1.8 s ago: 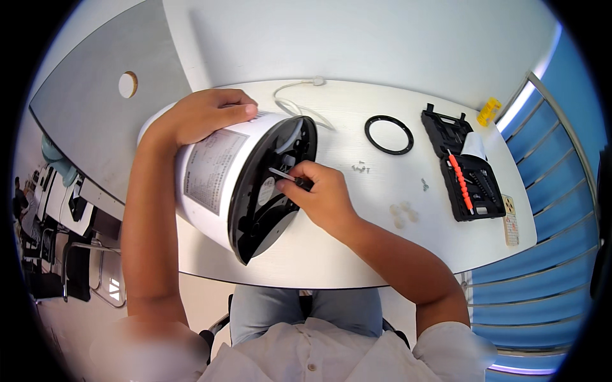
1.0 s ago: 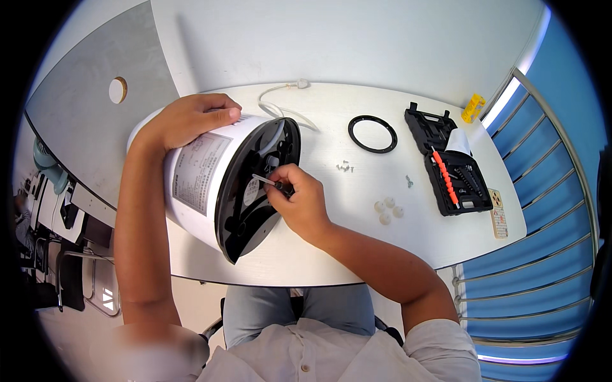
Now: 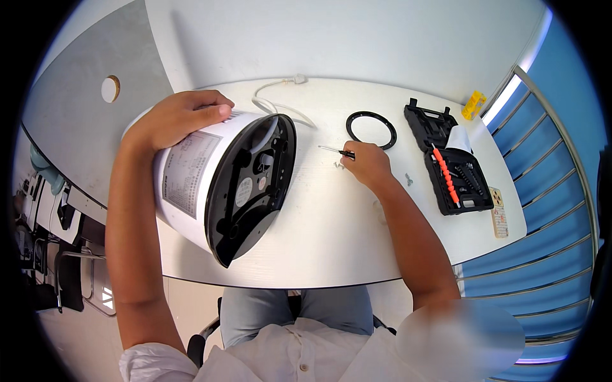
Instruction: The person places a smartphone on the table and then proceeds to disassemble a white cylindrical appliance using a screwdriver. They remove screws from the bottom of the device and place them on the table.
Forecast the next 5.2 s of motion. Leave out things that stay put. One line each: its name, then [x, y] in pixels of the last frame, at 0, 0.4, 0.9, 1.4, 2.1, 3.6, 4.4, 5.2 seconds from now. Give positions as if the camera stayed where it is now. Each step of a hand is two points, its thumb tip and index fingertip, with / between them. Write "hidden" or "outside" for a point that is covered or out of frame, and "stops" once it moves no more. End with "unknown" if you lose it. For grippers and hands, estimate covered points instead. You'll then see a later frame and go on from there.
black-handled screwdriver: [344, 153] [343, 137] [318, 150] [317, 149] [316, 149] [318, 145] stops
right hand: [345, 161]/[348, 157] [349, 148]/[346, 140] [324, 160]/[324, 148] [320, 161]/[321, 149] [320, 161]/[321, 148] [320, 157]/[329, 150] [318, 157]/[331, 154] [314, 152]/[327, 155]

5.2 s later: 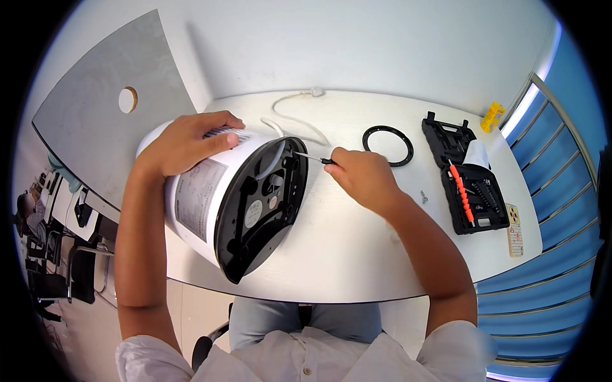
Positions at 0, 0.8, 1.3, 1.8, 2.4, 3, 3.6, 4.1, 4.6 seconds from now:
right hand: [327, 169]/[340, 173] [321, 165]/[335, 163] [327, 164]/[338, 165] [328, 166]/[341, 164] [333, 170]/[333, 163] [344, 163]/[341, 166] [336, 164]/[338, 172] [342, 162]/[341, 177] [334, 168]/[346, 170]

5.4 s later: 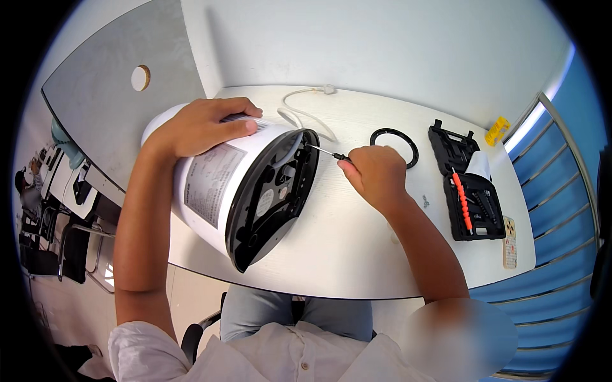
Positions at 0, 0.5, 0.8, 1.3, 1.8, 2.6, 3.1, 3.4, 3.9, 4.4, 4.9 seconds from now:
right hand: [338, 164]/[357, 169] [337, 165]/[352, 166] [336, 163]/[352, 165] [341, 162]/[354, 163] [342, 160]/[350, 163] [340, 165]/[351, 165] [348, 160]/[352, 158] [341, 167]/[350, 161] [337, 166]/[348, 164] [341, 166]/[349, 156] [338, 164]/[346, 158]

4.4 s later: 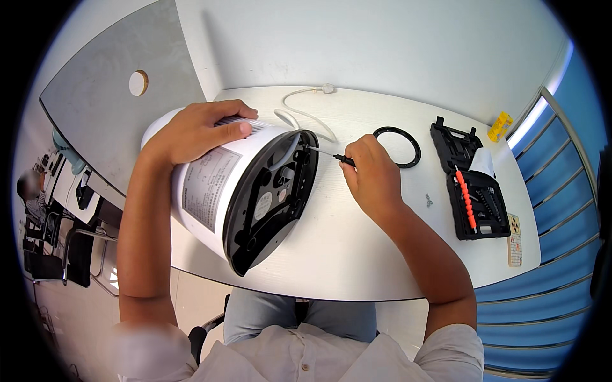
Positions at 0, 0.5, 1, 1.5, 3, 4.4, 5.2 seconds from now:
right hand: [341, 166]/[349, 156] [338, 164]/[346, 158] [334, 168]/[348, 161] [334, 167]/[350, 161] [314, 148]/[317, 150] [336, 175]/[340, 168] [339, 175]/[344, 172]

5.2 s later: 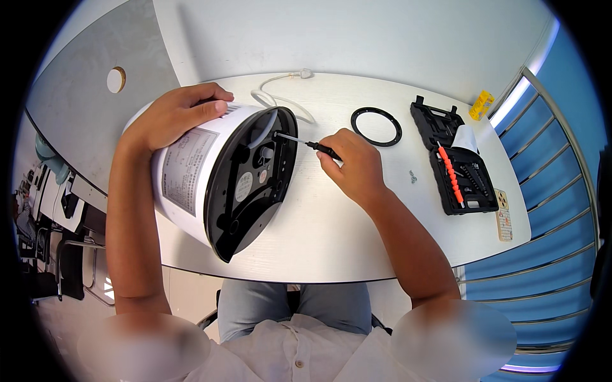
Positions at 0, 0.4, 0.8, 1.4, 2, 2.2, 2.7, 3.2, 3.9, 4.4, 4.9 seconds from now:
left hand: [226, 107]/[227, 101] [227, 107]/[227, 102] [226, 106]/[226, 102] [227, 108]/[223, 104] [225, 110]/[223, 104] [225, 112]/[222, 105] [220, 120]/[218, 107] [222, 122]/[219, 107] [225, 116]/[222, 105] stops
right hand: [320, 155]/[324, 151] [320, 157]/[324, 152] [319, 156]/[323, 147] [326, 153]/[322, 142] [321, 154]/[328, 147] [323, 154]/[329, 149] [318, 152]/[325, 153] [319, 150]/[321, 168] [316, 155]/[327, 158] [313, 157]/[329, 158] [313, 153]/[326, 150]

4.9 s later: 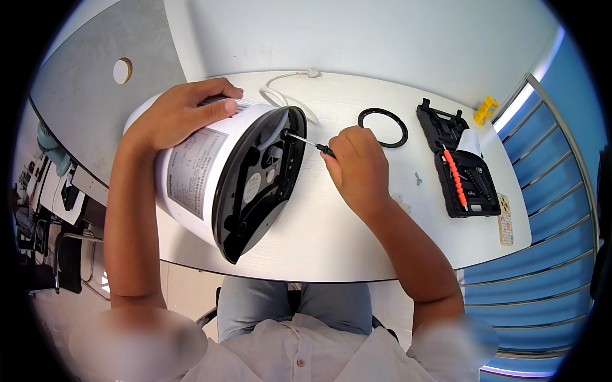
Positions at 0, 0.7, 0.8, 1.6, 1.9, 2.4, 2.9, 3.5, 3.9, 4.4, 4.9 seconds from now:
white cylindrical appliance with black base: [218, 171] [218, 172] [218, 172] [218, 172] [219, 170] [231, 165] [230, 166] [230, 169] [223, 167] [223, 167] [230, 173]
black-handled screwdriver: [321, 147] [323, 144] [323, 144] [322, 148] [322, 146] [317, 142] [313, 143] [312, 147] [314, 135] [299, 133] [346, 153]
left hand: [235, 111]/[230, 101] [233, 112]/[229, 101] [233, 112]/[229, 101] [233, 111]/[228, 102] [232, 108]/[228, 99] [235, 100]/[231, 98] [234, 100]/[230, 97] [236, 102]/[234, 98] [235, 103]/[232, 100] [234, 104]/[230, 99] [240, 103]/[244, 105]
right hand: [322, 151]/[335, 149] [322, 155]/[337, 147] [321, 155]/[337, 147] [319, 160]/[334, 154] [322, 154]/[334, 149] [316, 152]/[329, 149] [316, 152]/[324, 149] [314, 156]/[321, 150] [296, 150]/[307, 139] [285, 139]/[293, 132] [345, 160]/[347, 160]

